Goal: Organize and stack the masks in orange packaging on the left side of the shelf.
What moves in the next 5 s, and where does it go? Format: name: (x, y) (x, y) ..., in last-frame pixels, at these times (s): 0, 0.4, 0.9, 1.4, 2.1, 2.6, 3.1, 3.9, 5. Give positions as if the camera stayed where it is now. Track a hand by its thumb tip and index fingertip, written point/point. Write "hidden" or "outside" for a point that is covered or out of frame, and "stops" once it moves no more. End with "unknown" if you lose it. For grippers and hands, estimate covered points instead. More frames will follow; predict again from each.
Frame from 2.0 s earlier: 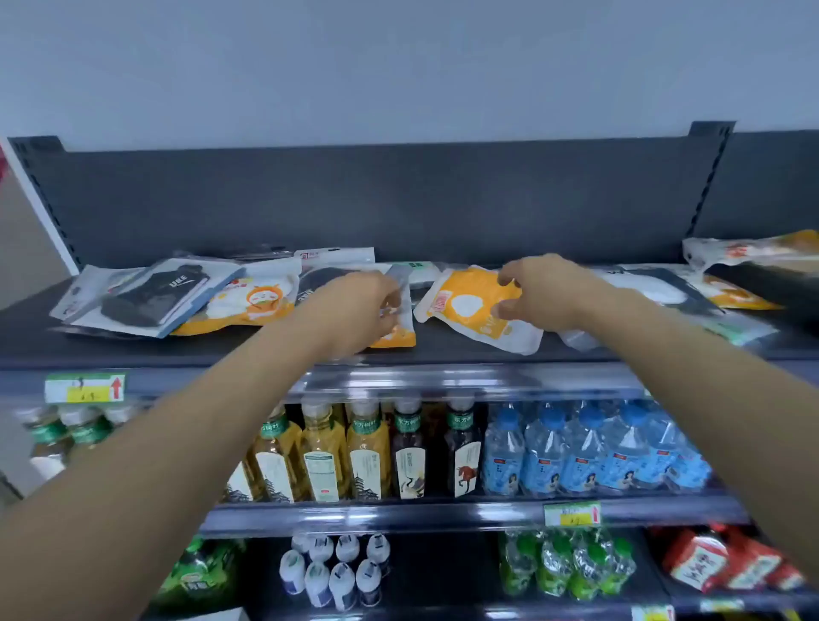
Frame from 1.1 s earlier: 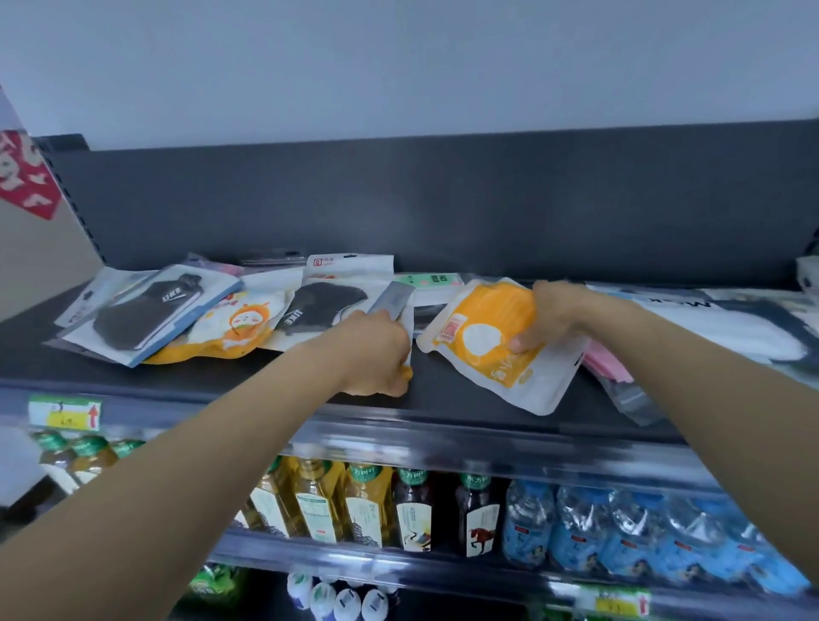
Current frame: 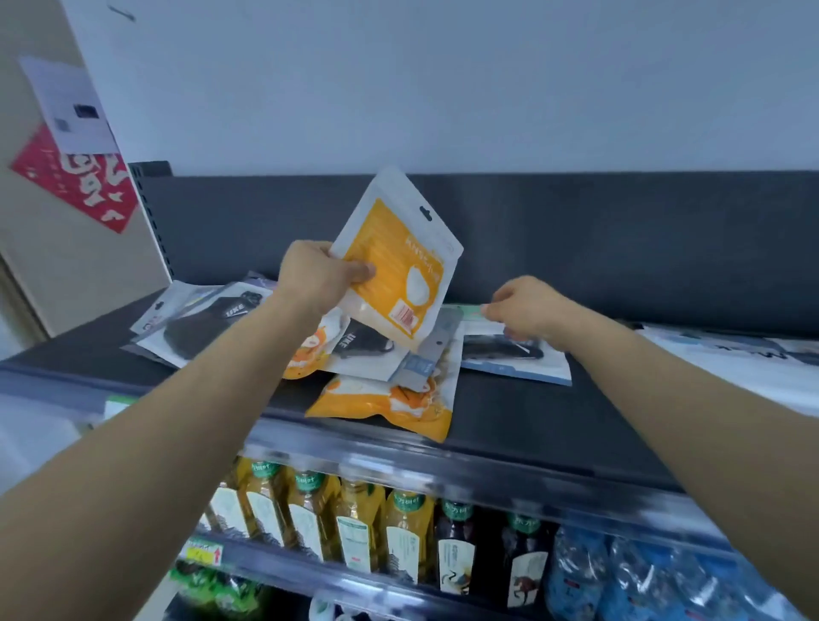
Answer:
orange mask pack: (397, 260) (418, 252) (396, 315) (344, 314) (429, 306) (409, 343) (432, 391) hidden hidden
orange mask pack: (397, 399) (397, 399) (397, 399) (407, 389) (581, 262) (494, 327) (516, 357) (514, 347) (523, 403)
orange mask pack: (311, 348) (311, 348) (311, 348) (311, 348) (311, 348) (311, 348) (311, 348) (291, 341) (504, 345)
left hand: (377, 271)/(367, 268) (381, 298)/(403, 287) (374, 314)/(369, 312) (328, 313)/(320, 309) (409, 297)/(403, 296) (448, 308)/(430, 326) (479, 340)/(472, 353) (255, 344)/(253, 352) (491, 346)/(464, 350)
right hand: (488, 308)/(504, 306) (367, 244)/(372, 280) (428, 292)/(421, 306) (463, 347)/(456, 335) (643, 201)/(628, 198) (545, 299)/(543, 292) (522, 337)/(548, 325) (335, 329)/(336, 327) (528, 341)/(563, 349)

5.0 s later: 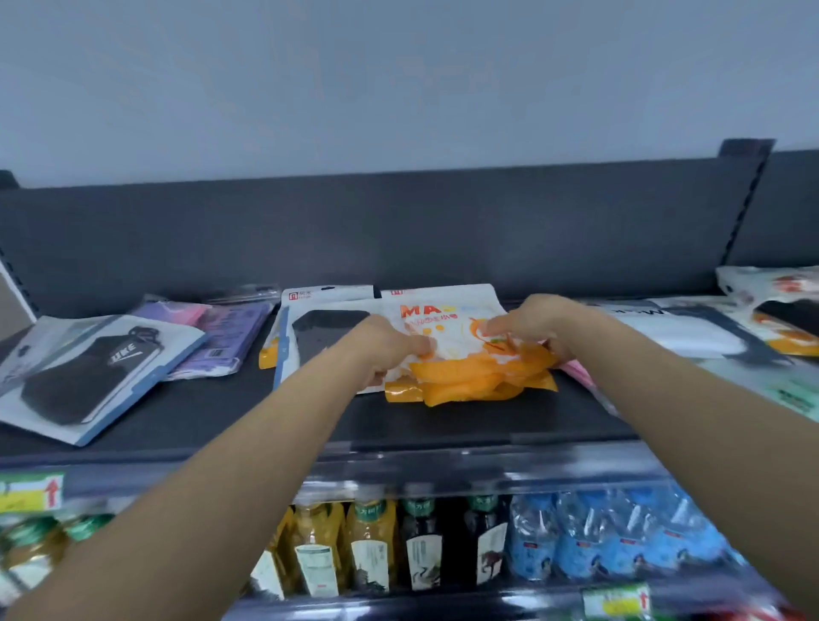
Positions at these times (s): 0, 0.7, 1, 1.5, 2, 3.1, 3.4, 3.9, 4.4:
orange mask pack: (448, 335) (483, 284) (472, 268) (456, 302) (443, 315) (416, 306) (421, 309) (403, 343) (402, 358)
orange mask pack: (314, 298) (314, 298) (314, 298) (314, 298) (314, 298) (297, 275) (273, 263) (364, 286) (386, 287)
left hand: (435, 338)/(409, 347) (481, 295)/(447, 288) (455, 313)/(433, 268) (451, 346)/(434, 310) (292, 341)/(297, 343) (301, 302)/(300, 317) (233, 283)/(241, 288) (308, 300)/(305, 300) (366, 298)/(372, 307)
right hand: (469, 328)/(499, 331) (500, 296)/(498, 297) (486, 299)/(479, 268) (461, 324)/(461, 300) (443, 315)/(448, 316) (422, 298)/(425, 304) (422, 304)/(429, 305) (400, 302)/(401, 312) (410, 298)/(407, 300)

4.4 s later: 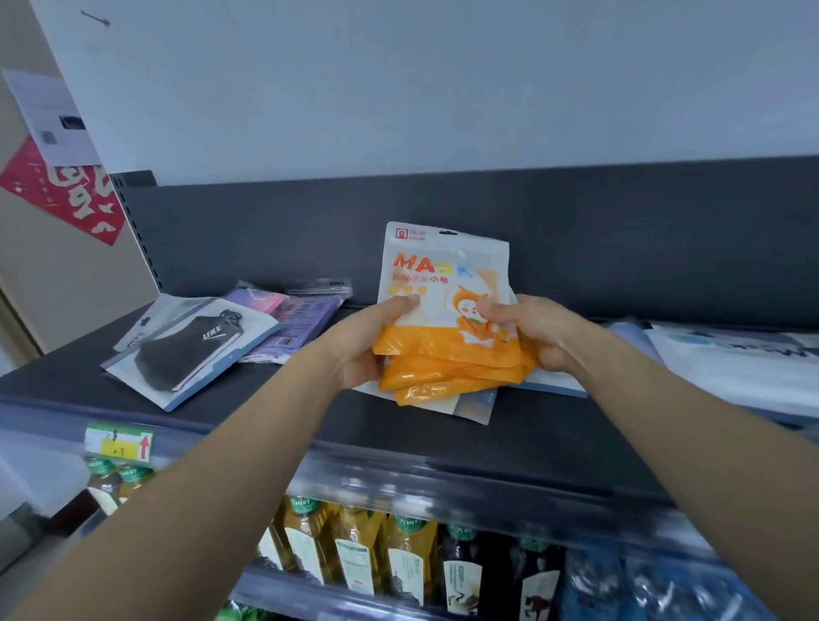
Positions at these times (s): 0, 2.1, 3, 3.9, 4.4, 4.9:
orange mask pack: (445, 294) outside (699, 302) (572, 333) (552, 323) (513, 307)
orange mask pack: hidden outside outside (649, 244) (637, 300) (610, 342)
left hand: (423, 304)/(428, 314) (817, 324)/(764, 326) (690, 303)/(653, 300) (576, 309)/(551, 311) (565, 297)/(532, 313) (556, 320)/(528, 324)
right hand: (471, 308)/(469, 309) outside outside (724, 187)/(703, 183) (644, 234)/(599, 243) (550, 268)/(517, 251)

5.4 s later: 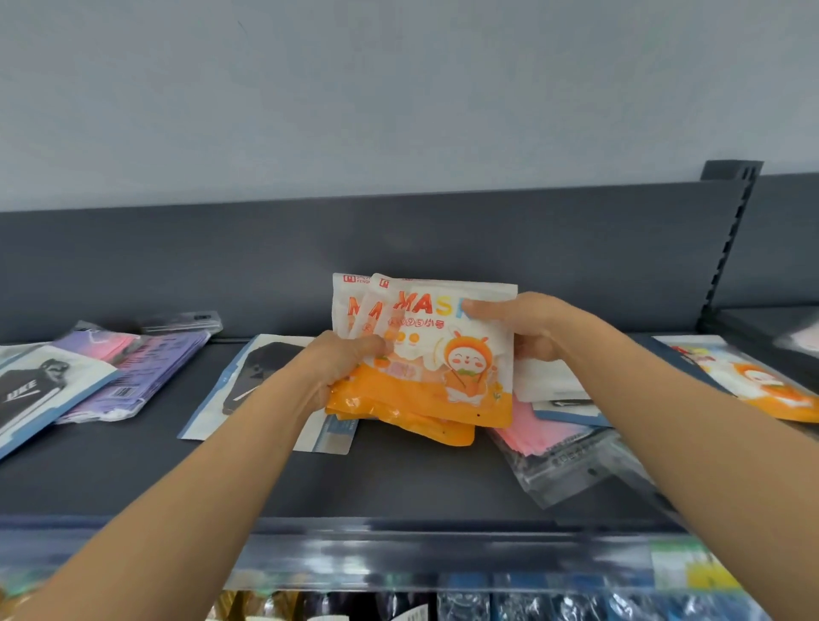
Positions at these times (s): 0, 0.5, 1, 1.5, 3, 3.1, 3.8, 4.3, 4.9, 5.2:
orange mask pack: (442, 352) (420, 338) (539, 340) (552, 340) (535, 336) (536, 336) (465, 354) (438, 378) hidden hidden
orange mask pack: (749, 378) (749, 378) (742, 385) (735, 393) (774, 243) (739, 221) (540, 338) (504, 357) (487, 352) (489, 326)
left hand: (395, 344)/(383, 342) (407, 320)/(402, 306) (529, 331)/(515, 330) (543, 324)/(524, 327) (526, 322)/(505, 320) (527, 321)/(505, 320) (507, 303)/(482, 320) (499, 336)/(460, 313) (479, 372)/(473, 312) (460, 330)/(431, 279)
right hand: (460, 306)/(472, 323) (436, 285)/(437, 312) (586, 287)/(587, 324) (744, 372)/(764, 384) outside outside/(814, 237) (603, 331)/(621, 333) (532, 349)/(522, 350) (512, 361)/(496, 329) (501, 344)/(490, 309)

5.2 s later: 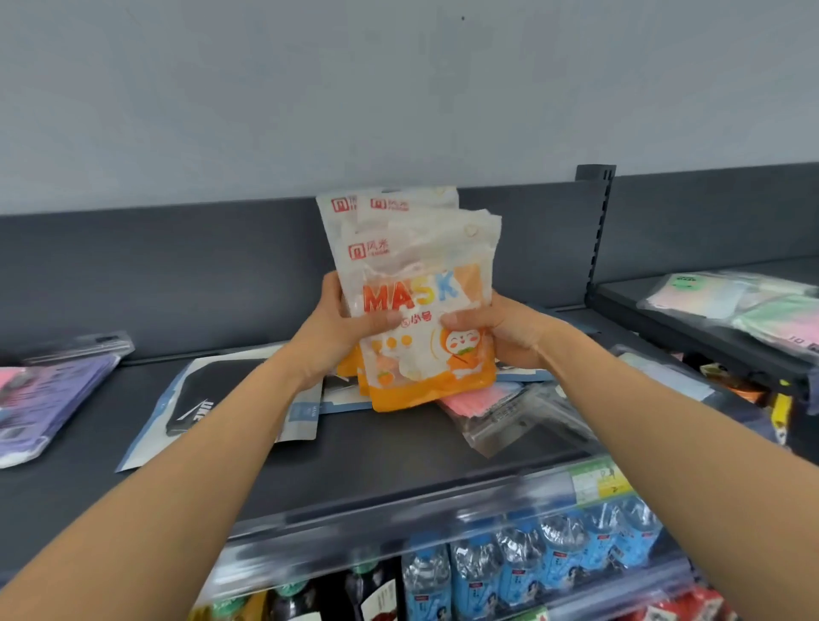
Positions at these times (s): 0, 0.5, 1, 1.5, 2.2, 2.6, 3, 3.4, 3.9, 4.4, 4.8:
orange mask pack: (422, 314) (387, 317) (377, 288) (116, 327) outside outside outside outside outside outside outside
left hand: (400, 316)/(367, 273) (375, 339)/(373, 301) (365, 300)/(358, 268) (85, 324)/(95, 308) outside outside outside outside outside outside outside
right hand: (437, 325)/(424, 297) (404, 342)/(392, 307) (387, 292)/(379, 266) (125, 309)/(132, 312) outside outside outside outside outside outside outside

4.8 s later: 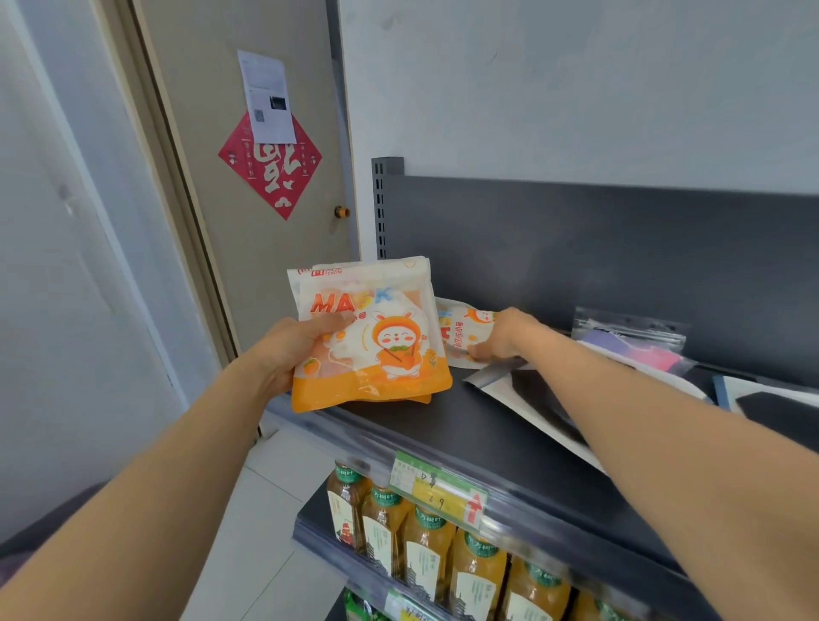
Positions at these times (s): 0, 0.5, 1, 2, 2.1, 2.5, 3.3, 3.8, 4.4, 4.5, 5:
orange mask pack: (369, 334) (374, 336) (386, 330) (384, 377) (389, 380) hidden hidden hidden hidden hidden hidden
orange mask pack: (466, 332) (467, 329) (512, 243) (420, 293) (425, 292) (433, 317) (460, 306) (466, 300) (465, 292) (468, 294) (458, 297)
left hand: (355, 320)/(350, 324) (359, 323)/(352, 326) (373, 315)/(364, 321) (403, 317)/(370, 313) (407, 315)/(369, 312) (409, 329)/(365, 295) (450, 316)/(456, 288) (449, 316)/(463, 289) (445, 294)/(456, 269) (449, 290)/(444, 263) (445, 284)/(443, 275)
right hand: (457, 352)/(499, 332) (485, 321)/(491, 316) (557, 240)/(556, 237) (486, 295)/(537, 289) (469, 268)/(509, 260) (451, 322)/(438, 319) (487, 316)/(469, 288) (479, 334)/(475, 288) (478, 309)/(477, 279) (477, 317)/(478, 284) (455, 312)/(478, 279)

